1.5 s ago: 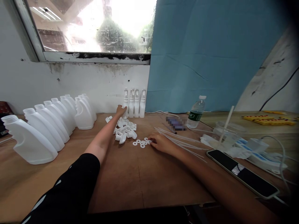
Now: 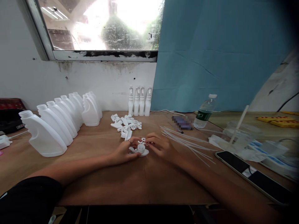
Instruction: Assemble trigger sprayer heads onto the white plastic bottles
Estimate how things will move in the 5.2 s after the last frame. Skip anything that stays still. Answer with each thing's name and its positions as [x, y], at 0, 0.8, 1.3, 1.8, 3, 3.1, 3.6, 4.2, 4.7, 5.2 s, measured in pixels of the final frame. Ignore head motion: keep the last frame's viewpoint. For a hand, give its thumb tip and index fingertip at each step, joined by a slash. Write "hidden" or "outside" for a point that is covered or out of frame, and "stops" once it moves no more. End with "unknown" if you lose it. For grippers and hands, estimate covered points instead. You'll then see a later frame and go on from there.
thin translucent dip tube: hidden hidden hidden [178, 136] [168, 117] [166, 118] [154, 117] [152, 119] [153, 128] [153, 117]
left hand: [141, 155]/[142, 142] [140, 157]/[142, 151] [139, 155]/[141, 145] [139, 156]/[143, 147] [140, 158]/[142, 152] [139, 158]/[141, 152] [140, 158]/[141, 149] [142, 158]/[139, 146] [103, 98]/[92, 89] [99, 109]/[84, 100]
right hand: [148, 144]/[145, 145] [145, 153]/[143, 153] [162, 131]/[164, 135] [170, 131]/[171, 133] [147, 137]/[149, 141] [146, 139]/[148, 143] [142, 142]/[144, 145] [141, 143]/[146, 147] [145, 149]/[145, 141] [148, 151]/[141, 141]

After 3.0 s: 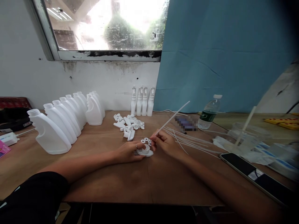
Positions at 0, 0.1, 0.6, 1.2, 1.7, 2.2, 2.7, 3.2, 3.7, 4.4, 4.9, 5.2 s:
white plastic bottle: [94, 112] [94, 112] [94, 112] [94, 112] [94, 112] [95, 115] [121, 109] [123, 113] [124, 113] [134, 124] [134, 128] [134, 129]
white trigger sprayer head: [145, 151] [145, 151] [145, 151] [145, 152] [147, 151] [147, 145] [196, 110] [196, 111] [199, 112] [168, 124] [167, 126] [167, 127]
thin translucent dip tube: [172, 117] [170, 118] [158, 117] [155, 119] [156, 128] [157, 117] [161, 112] [162, 109] [163, 109] hidden hidden hidden
left hand: [143, 157]/[145, 151] [143, 157]/[144, 152] [143, 157]/[144, 149] [145, 158]/[142, 146] [107, 97]/[97, 88] [103, 108]/[88, 100] [124, 114]/[125, 103] [128, 119]/[131, 108] [129, 119]/[132, 108] [141, 134]/[148, 120] [145, 139]/[150, 124] [145, 140]/[151, 125]
right hand: [151, 136]/[153, 141] [150, 138]/[152, 142] [146, 142]/[148, 145] [144, 143]/[149, 147] [149, 149]/[148, 141] [151, 151]/[145, 140] [192, 115]/[187, 111] [194, 115]/[191, 111] [200, 116]/[195, 111] [165, 128]/[163, 123] [160, 130]/[160, 126] [160, 130]/[163, 126]

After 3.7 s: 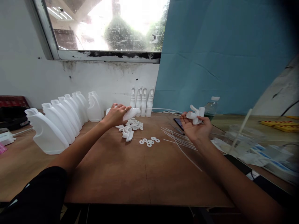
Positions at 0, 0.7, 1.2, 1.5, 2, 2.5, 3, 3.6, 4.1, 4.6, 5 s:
white plastic bottle: [123, 114] [133, 125] [133, 128] [133, 130] [133, 131] [133, 131] [134, 132] [134, 132] [139, 138] [141, 138] [138, 117]
white trigger sprayer head: [197, 114] [167, 125] [166, 127] [166, 128] [166, 128] [166, 129] [166, 129] [167, 130] [171, 127] [173, 125] [162, 91]
left hand: [128, 120]/[131, 109] [139, 135]/[146, 121] [143, 139]/[149, 125] [143, 141]/[150, 126] [142, 141]/[150, 127] [142, 142]/[150, 127] [142, 142]/[150, 127] [142, 142]/[150, 128] [149, 148]/[155, 129] [153, 147]/[156, 127] [134, 110]/[136, 107]
right hand: [198, 117]/[193, 113] [163, 129]/[162, 124] [158, 131]/[159, 126] [159, 131]/[161, 127] [159, 131]/[161, 127] [158, 132]/[162, 126] [158, 131]/[161, 126] [158, 132]/[158, 130] [161, 134]/[157, 125] [163, 131]/[160, 124] [161, 129]/[158, 118]

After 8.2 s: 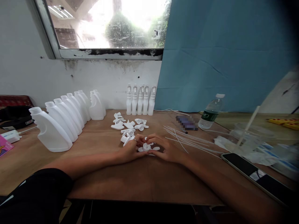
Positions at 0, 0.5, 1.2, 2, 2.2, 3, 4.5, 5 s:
white plastic bottle: [96, 107] [96, 107] [96, 107] [96, 107] [96, 107] [96, 107] [98, 107] [105, 93]
thin translucent dip tube: hidden hidden [185, 137] [195, 101] [160, 110] [154, 112] [148, 131] [153, 127]
left hand: [149, 153]/[145, 142] [147, 154]/[145, 150] [145, 154]/[148, 148] [147, 154]/[150, 145] [147, 154]/[151, 146] [148, 154]/[152, 147] [103, 105]/[91, 96] [111, 97]/[99, 84]
right hand: [150, 152]/[146, 146] [150, 152]/[147, 150] [172, 133]/[173, 132] [173, 118]/[171, 119] [153, 132]/[155, 135] [148, 136]/[152, 140] [153, 137]/[150, 140] [155, 143]/[143, 143]

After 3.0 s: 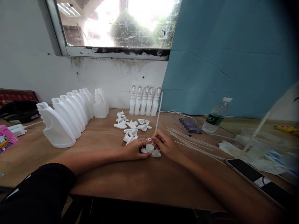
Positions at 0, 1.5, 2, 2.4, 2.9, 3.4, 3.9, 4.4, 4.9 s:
white plastic bottle: [100, 106] [101, 105] [110, 91] [128, 102] [131, 102] [146, 118] [149, 142] [147, 143] [149, 145]
white trigger sprayer head: [152, 151] [155, 151] [156, 151] [226, 86] [219, 83] [178, 91] [160, 102] [150, 104] [153, 105]
thin translucent dip tube: [159, 113] [152, 131] [157, 128] [169, 89] [168, 95] hidden hidden hidden hidden
left hand: [151, 155]/[155, 148] [107, 104]/[95, 94] [116, 96]/[105, 83] [129, 112]/[131, 96] [129, 111]/[132, 97] [153, 130]/[150, 106] [161, 122]/[151, 96] [148, 102]/[154, 98] [152, 103]/[147, 101]
right hand: [152, 137]/[155, 141] [157, 139]/[153, 141] [158, 144]/[146, 143] [206, 86]/[215, 84] [205, 84]/[208, 82] [167, 92]/[161, 98] [149, 108]/[151, 114] [155, 112]/[148, 113] [148, 118]/[146, 117]

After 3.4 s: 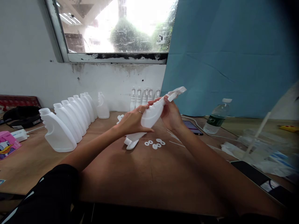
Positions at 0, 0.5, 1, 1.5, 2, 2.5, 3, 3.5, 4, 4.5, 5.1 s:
white plastic bottle: [146, 121] [149, 145] [146, 146] [148, 148] [148, 149] [149, 149] [150, 152] [153, 139] [124, 97] [126, 106] [129, 103]
white trigger sprayer head: [176, 94] [158, 106] [149, 107] [151, 109] [152, 110] [153, 110] [152, 111] [162, 101] [112, 81] [123, 91] [128, 90]
left hand: [153, 133]/[149, 108] [161, 125]/[149, 100] [147, 106]/[152, 102] [150, 106]/[146, 104] [149, 107]/[144, 107] [148, 109]/[143, 107] [149, 108]/[143, 107] [143, 140]/[147, 124] [125, 99]/[121, 96] [127, 105]/[125, 104] [130, 104]/[128, 102]
right hand: [165, 96]/[160, 101] [148, 111]/[150, 117] [154, 115]/[147, 116] [147, 121]/[145, 120] [147, 121]/[146, 121] [149, 121]/[147, 123] [147, 121]/[146, 126] [152, 115]/[151, 112] [157, 116]/[156, 109] [155, 144]/[151, 143] [155, 149]/[151, 149]

